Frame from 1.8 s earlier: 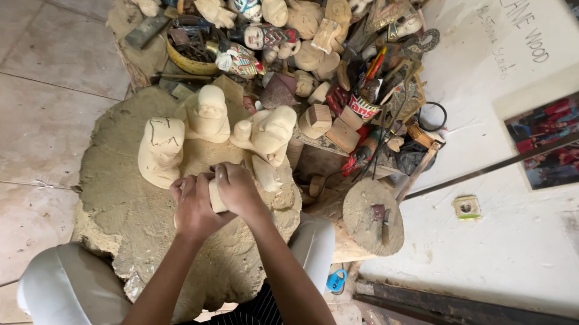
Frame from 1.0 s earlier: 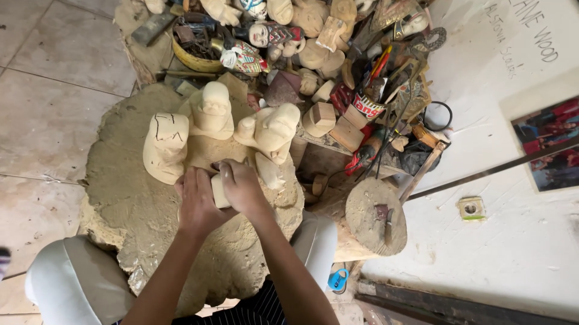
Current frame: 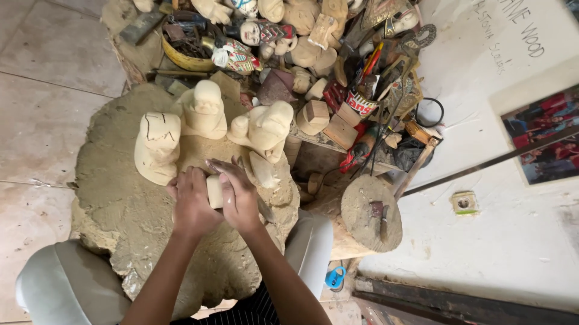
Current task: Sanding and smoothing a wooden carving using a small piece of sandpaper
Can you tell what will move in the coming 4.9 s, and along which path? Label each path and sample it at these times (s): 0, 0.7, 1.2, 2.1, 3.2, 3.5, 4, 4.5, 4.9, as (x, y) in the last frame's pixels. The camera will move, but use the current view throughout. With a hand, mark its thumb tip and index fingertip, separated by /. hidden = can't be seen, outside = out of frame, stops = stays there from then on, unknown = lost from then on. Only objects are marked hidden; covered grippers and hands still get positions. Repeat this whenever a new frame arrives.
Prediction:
left hand: (223, 191)/(205, 186) (224, 198)/(206, 185) (229, 207)/(205, 182) (228, 209)/(204, 183) (230, 209)/(205, 180) (215, 213)/(203, 171) (228, 211)/(207, 182) (229, 209)/(207, 185) (223, 205)/(205, 186)
right hand: (226, 173)/(210, 163) (226, 177)/(210, 165) (219, 159)/(211, 166) (228, 169)/(211, 164) (217, 166)/(214, 173) (218, 171)/(207, 164) (211, 164)/(215, 175) (218, 168)/(201, 165) (230, 167)/(219, 164)

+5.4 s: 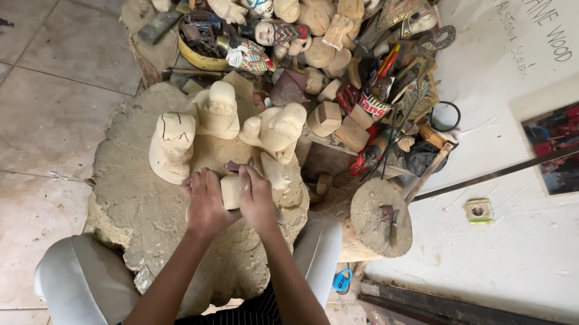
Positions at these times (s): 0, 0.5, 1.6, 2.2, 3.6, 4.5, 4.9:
pale wooden figure carving with squarish head: (223, 194) (224, 195) (227, 195) (233, 197) (221, 212) (204, 208) (196, 205)
small piece of maroon sandpaper with blue backing: (233, 167) (238, 169) (231, 170) (250, 176) (238, 201) (225, 191) (218, 186)
left hand: (234, 209)/(219, 186) (239, 214)/(220, 185) (249, 218)/(223, 182) (248, 219)/(229, 188) (219, 203)/(213, 217) (182, 202)/(186, 188) (176, 206)/(181, 190)
right hand: (243, 166)/(232, 169) (246, 180)/(238, 168) (246, 170)/(229, 177) (267, 180)/(253, 194) (242, 221)/(241, 203) (230, 195)/(216, 183) (229, 205)/(203, 192)

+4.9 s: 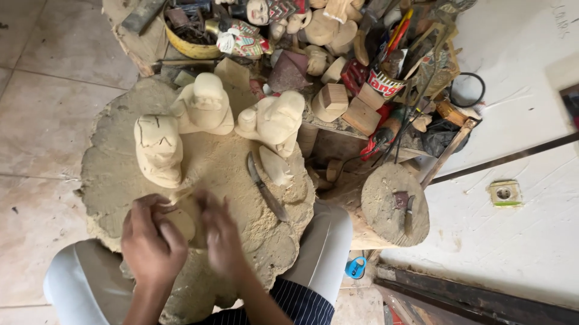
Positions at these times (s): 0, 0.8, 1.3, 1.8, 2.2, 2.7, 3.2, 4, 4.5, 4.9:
pale wooden figure carving with squarish head: (182, 219) (185, 221) (188, 216) (191, 216) (193, 214) (187, 221) (188, 219) (189, 221) (186, 232) (196, 238)
small piece of maroon sandpaper with blue backing: (202, 200) (201, 201) (209, 208) (217, 201) (220, 206) (204, 193) (206, 189) (217, 218) (256, 232) (254, 230)
left hand: (159, 222)/(165, 204) (163, 218)/(166, 206) (171, 220)/(172, 206) (179, 215)/(178, 202) (180, 214)/(181, 207) (170, 221)/(173, 211) (168, 222)/(171, 211) (163, 226)/(170, 214) (133, 232)/(144, 225) (130, 241)/(145, 239)
right hand: (213, 222)/(187, 205) (208, 225)/(185, 200) (210, 219)/(204, 194) (219, 212)/(205, 206) (220, 217)/(216, 199) (211, 204)/(194, 186) (212, 199)/(198, 179) (217, 231)/(215, 206) (266, 221)/(249, 213) (269, 222)/(266, 214)

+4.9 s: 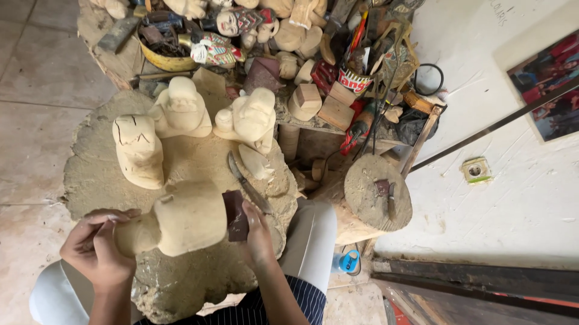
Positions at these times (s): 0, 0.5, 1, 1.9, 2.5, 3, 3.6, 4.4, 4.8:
pale wooden figure carving with squarish head: (176, 221) (196, 241) (197, 215) (177, 221) (215, 188) (201, 196) (200, 200) (197, 184) (198, 183)
small piece of maroon sandpaper with blue backing: (235, 216) (228, 188) (258, 182) hidden hidden hidden hidden hidden hidden
left hand: (112, 226)/(126, 223) (162, 263)/(173, 252) (154, 223)/(138, 203) (102, 185)/(158, 168) (209, 203)/(189, 179) (185, 201)/(171, 185) (181, 203)/(167, 209) (199, 200)/(193, 170) (198, 197)/(183, 171)
right hand: (248, 205)/(246, 202) (233, 190)/(217, 184) (265, 193)/(253, 178) (228, 210)/(216, 180) (243, 206)/(258, 191) (218, 206)/(227, 185) (212, 192)/(211, 182) (201, 194)/(203, 168) (204, 193)/(212, 167)

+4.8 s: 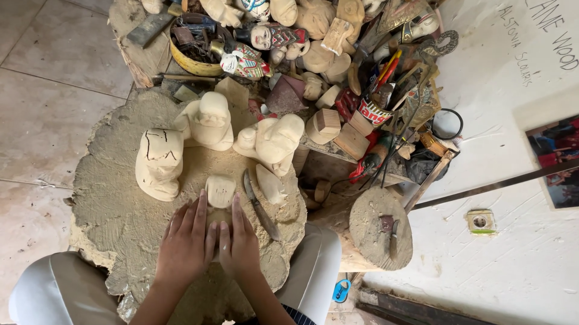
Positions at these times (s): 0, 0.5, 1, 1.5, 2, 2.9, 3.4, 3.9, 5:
pale wooden figure carving with squarish head: (218, 211) (217, 212) (216, 215) (218, 220) (218, 209) (220, 170) (225, 128) (215, 132) (211, 132)
pale wooden figure carving with rounded head: (208, 122) (208, 122) (208, 122) (209, 117) (220, 118) (302, 220) (228, 242) (205, 243) (208, 234)
left hand: (215, 226)/(203, 194) (215, 222)/(201, 199) (214, 219)/(198, 197) (245, 221)/(208, 179) (238, 209)/(224, 174) (240, 161)/(232, 122) (245, 113)/(226, 96) (225, 132)/(216, 103) (209, 247)/(191, 207)
right hand: (224, 224)/(236, 197) (222, 217)/(231, 198) (225, 214)/(228, 203) (205, 133)/(219, 80) (224, 123)/(254, 94) (325, 252)/(352, 233) (250, 269)/(280, 233) (225, 266)/(245, 228) (193, 289)/(207, 264)

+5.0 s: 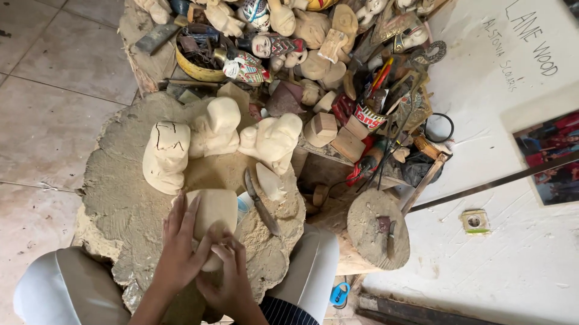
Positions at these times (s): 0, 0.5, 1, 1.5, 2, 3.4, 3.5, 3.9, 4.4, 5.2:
pale wooden figure carving with rounded head: (212, 226) (216, 222) (211, 227) (230, 212) (224, 211) (229, 211) (232, 210) (230, 210) (230, 210) (226, 212)
small piece of maroon sandpaper with blue backing: (244, 202) (244, 202) (245, 205) (270, 212) (235, 188) (225, 204) (222, 221) (216, 218) (214, 213) (241, 190)
left hand: (214, 232)/(198, 196) (227, 230)/(219, 195) (227, 250)/(183, 207) (240, 242)/(213, 192) (241, 239)/(204, 190) (239, 237)/(206, 191) (234, 232)/(208, 190) (225, 230)/(213, 205) (228, 237)/(204, 208) (247, 241)/(201, 203)
right hand: (198, 272)/(213, 247) (230, 243)/(244, 201) (242, 229)/(239, 222) (276, 214)/(272, 216) (228, 207)/(231, 181) (244, 214)/(228, 208) (234, 227)/(224, 222) (226, 225)/(219, 223) (227, 218)/(220, 216) (254, 212)/(233, 207)

